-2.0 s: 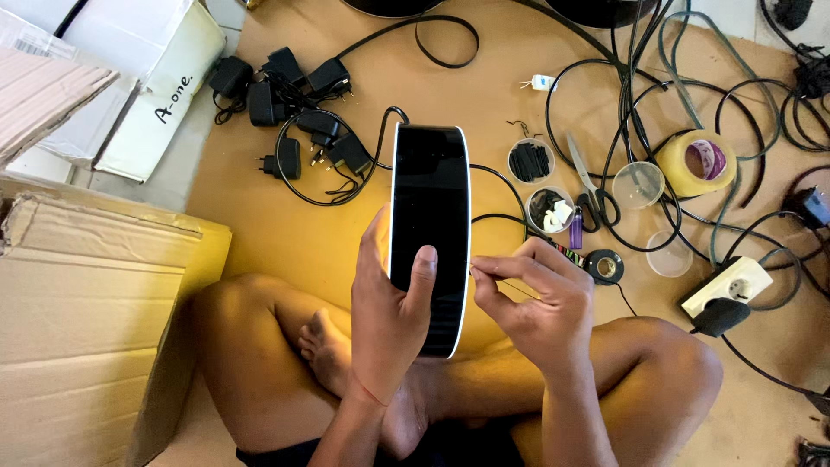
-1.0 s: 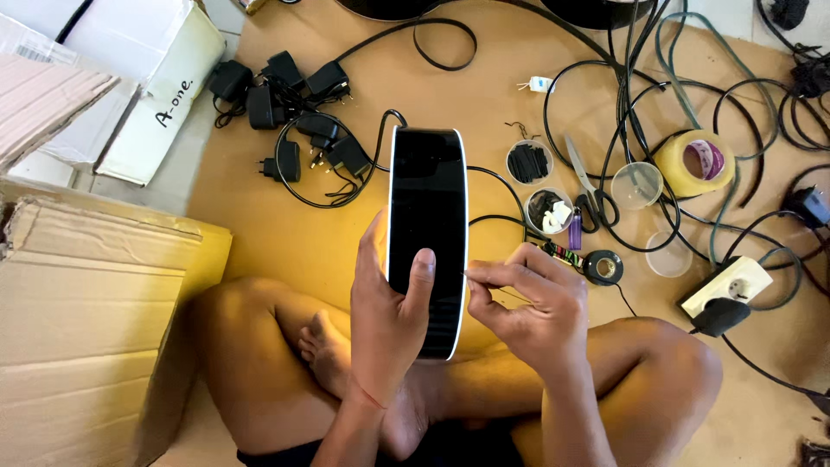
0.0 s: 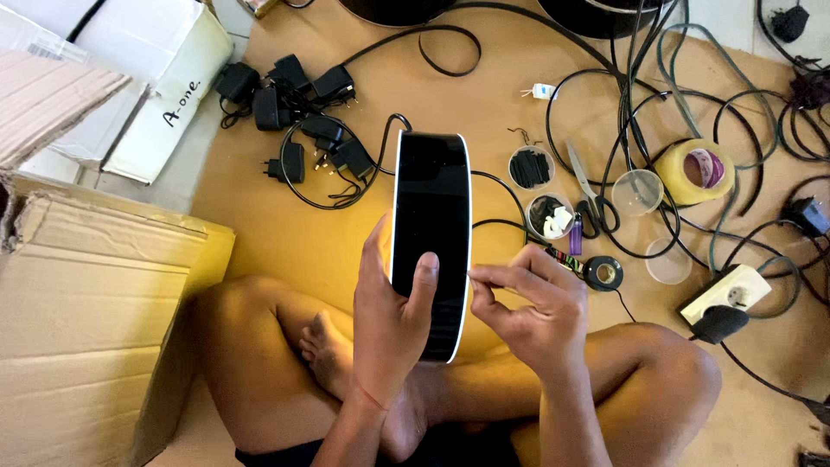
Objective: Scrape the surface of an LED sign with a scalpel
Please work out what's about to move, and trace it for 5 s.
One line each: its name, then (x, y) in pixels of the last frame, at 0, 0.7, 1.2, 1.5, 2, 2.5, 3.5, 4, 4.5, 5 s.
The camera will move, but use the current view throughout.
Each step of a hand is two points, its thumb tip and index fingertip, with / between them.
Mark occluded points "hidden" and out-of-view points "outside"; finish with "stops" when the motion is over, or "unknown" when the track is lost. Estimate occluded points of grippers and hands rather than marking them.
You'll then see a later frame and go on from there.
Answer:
thin dark scalpel blade: (471, 274) (466, 279) (467, 272) (468, 267) (505, 270) (580, 275) (582, 295) (583, 289) (577, 301) (562, 306)
left hand: (427, 257)/(393, 217) (426, 254)/(393, 214) (419, 253)/(394, 214) (392, 244)/(387, 210) (404, 239)/(388, 203) (402, 245)/(398, 210) (405, 243)/(399, 215) (404, 234)/(403, 217) (406, 236)/(396, 211) (410, 237)/(397, 208)
right hand: (476, 276)/(472, 267) (475, 280)/(471, 271) (475, 272)/(470, 265) (476, 268)/(470, 262) (467, 270)/(471, 271) (474, 271)/(471, 268) (476, 275)/(473, 270) (480, 257)/(476, 251) (480, 264)/(476, 258) (480, 268)/(476, 260)

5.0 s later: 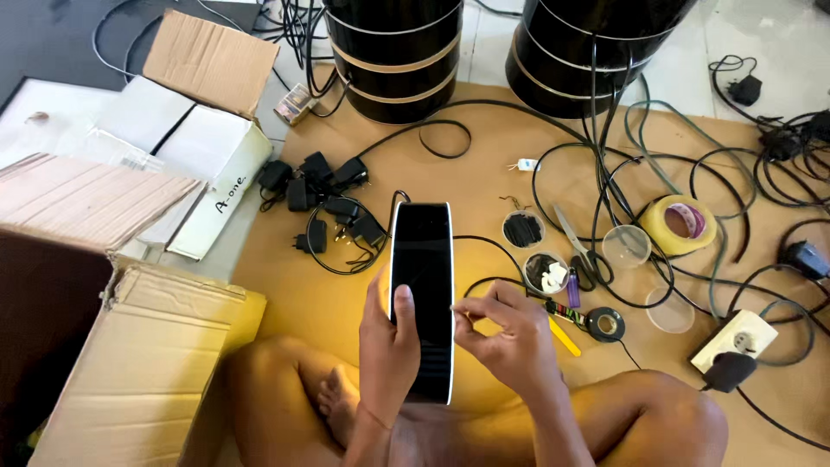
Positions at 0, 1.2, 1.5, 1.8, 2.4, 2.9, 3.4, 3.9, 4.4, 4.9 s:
round LED sign with black rim: (421, 301) (420, 306) (421, 307) (418, 319) (428, 286) (424, 302) (423, 310) (417, 288) (416, 302) (420, 304)
thin dark scalpel blade: (454, 309) (470, 298) (459, 295) (459, 295) (459, 295) (459, 295) hidden hidden hidden hidden
left hand: (400, 290)/(393, 268) (429, 308)/(388, 257) (404, 312)/(387, 273) (397, 345)/(380, 302) (407, 363)/(389, 320) (402, 394)/(384, 350) (398, 405)/(387, 352) (408, 375)/(378, 328) (398, 292)/(388, 272) (398, 289)/(397, 269)
right hand: (459, 313)/(455, 306) (481, 310)/(467, 292) (444, 316)/(468, 273) (456, 293)/(463, 260) (457, 297)/(468, 262) (459, 259)/(467, 226) (442, 357)/(459, 286) (442, 342)/(453, 289) (444, 392)/(452, 335) (449, 407)/(457, 359)

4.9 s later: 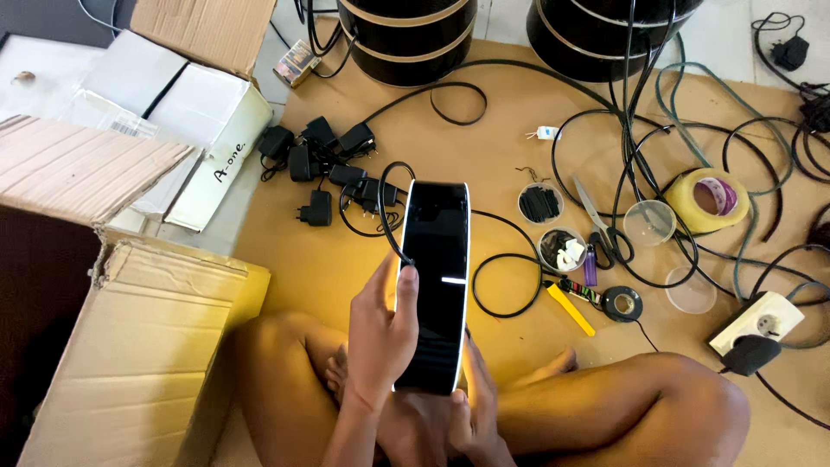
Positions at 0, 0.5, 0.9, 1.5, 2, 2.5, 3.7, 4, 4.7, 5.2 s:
round LED sign with black rim: (432, 285) (435, 265) (433, 269) (432, 275) (434, 276) (436, 272) (434, 272) (436, 288) (420, 276) (434, 278)
left hand: (410, 271)/(408, 248) (402, 317)/(399, 276) (415, 300)/(398, 267) (392, 281)/(357, 240) (402, 250)/(345, 211) (428, 305)/(372, 235) (499, 340)/(473, 256) (496, 271)/(432, 204) (368, 295)/(324, 225) (308, 290)/(330, 232)
right hand: (461, 393)/(469, 342) (448, 366)/(460, 293) (441, 367)/(460, 304) (440, 372)/(447, 309) (443, 375)/(454, 310) (449, 373)/(453, 314) (460, 382)/(487, 321) (455, 391)/(467, 330) (507, 311)/(502, 296) (524, 317)/(516, 304)

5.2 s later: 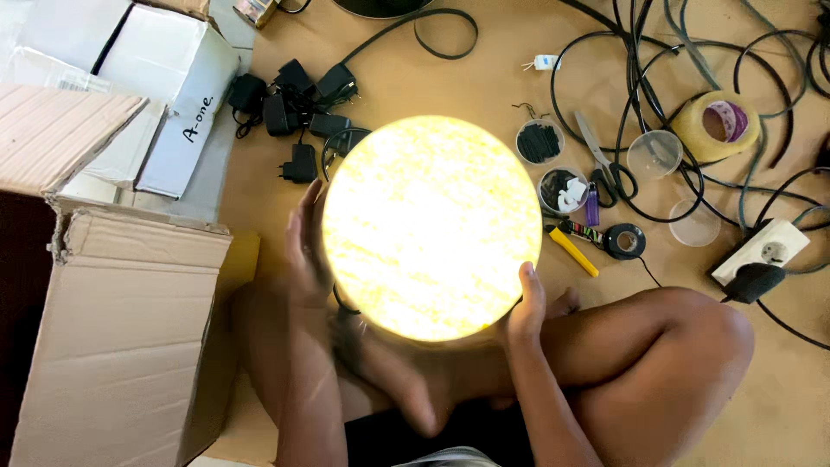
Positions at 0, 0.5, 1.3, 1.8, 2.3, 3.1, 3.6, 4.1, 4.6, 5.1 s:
round LED sign with black rim: (431, 228) (432, 222) (435, 223) (432, 216) (426, 214) (431, 230) (437, 233) (448, 240) stops
left hand: (297, 250)/(314, 187) (326, 214)/(339, 222) (334, 219)/(289, 220) (364, 230)/(323, 238) (354, 221)/(341, 219) (355, 224)/(348, 211) (365, 209)/(366, 204) (364, 223)/(361, 214) (372, 215)/(366, 209) (349, 219)/(350, 219)
right hand: (526, 262)/(516, 250) (517, 259)/(513, 250) (501, 267)/(509, 264) (491, 259)/(497, 259) (514, 210)/(521, 221) (494, 198)/(501, 186) (508, 188)/(510, 182) (539, 178)/(531, 159) (548, 164)/(538, 156) (531, 191)/(524, 186)

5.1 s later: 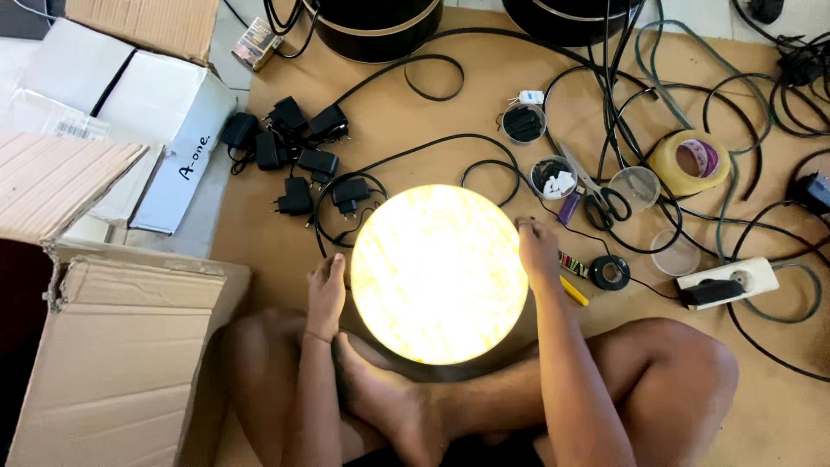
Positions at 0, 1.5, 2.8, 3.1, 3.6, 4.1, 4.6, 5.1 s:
left hand: (340, 255)/(341, 255) (355, 264)/(357, 260) (351, 265)/(356, 259) (349, 254)/(348, 259) (369, 258)/(352, 257) (356, 263)/(339, 252) (357, 294)/(350, 279) (359, 296)/(353, 279)
right hand: (516, 227)/(510, 221) (514, 227)/(493, 210) (514, 222)/(506, 219) (515, 225)/(507, 228) (516, 223)/(516, 229) (454, 281)/(460, 277) (398, 385)/(399, 380) (399, 378)/(397, 372)

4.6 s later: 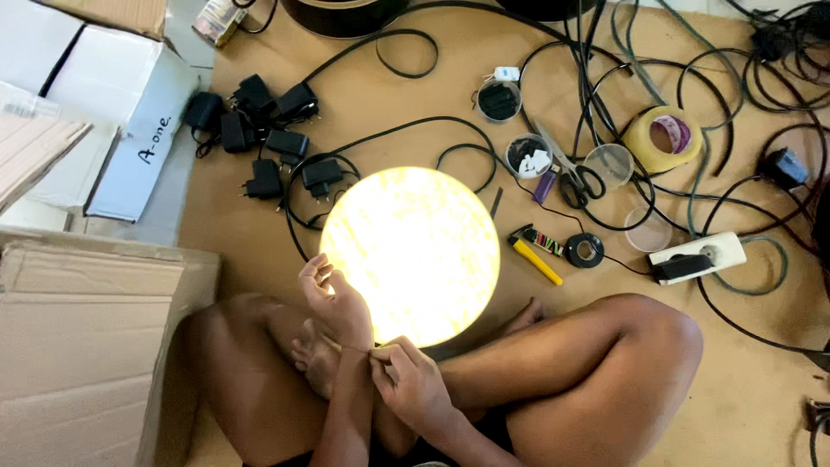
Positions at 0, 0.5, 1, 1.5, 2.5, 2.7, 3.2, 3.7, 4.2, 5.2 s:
left hand: (331, 274)/(323, 259) (333, 277)/(326, 259) (342, 275)/(335, 256) (426, 322)/(431, 315) (435, 291)/(446, 303) (430, 294)/(437, 291) (463, 320)/(468, 310) (396, 289)/(402, 283) (366, 267)/(336, 245) (335, 247)/(322, 252)
right hand: (374, 364)/(374, 359) (373, 356)/(371, 350) (389, 370)/(389, 366) (427, 307)/(421, 310) (453, 303)/(448, 299) (444, 296)/(435, 290) (458, 290)/(432, 294) (481, 300)/(468, 282) (549, 239)/(545, 228) (560, 229)/(557, 219)

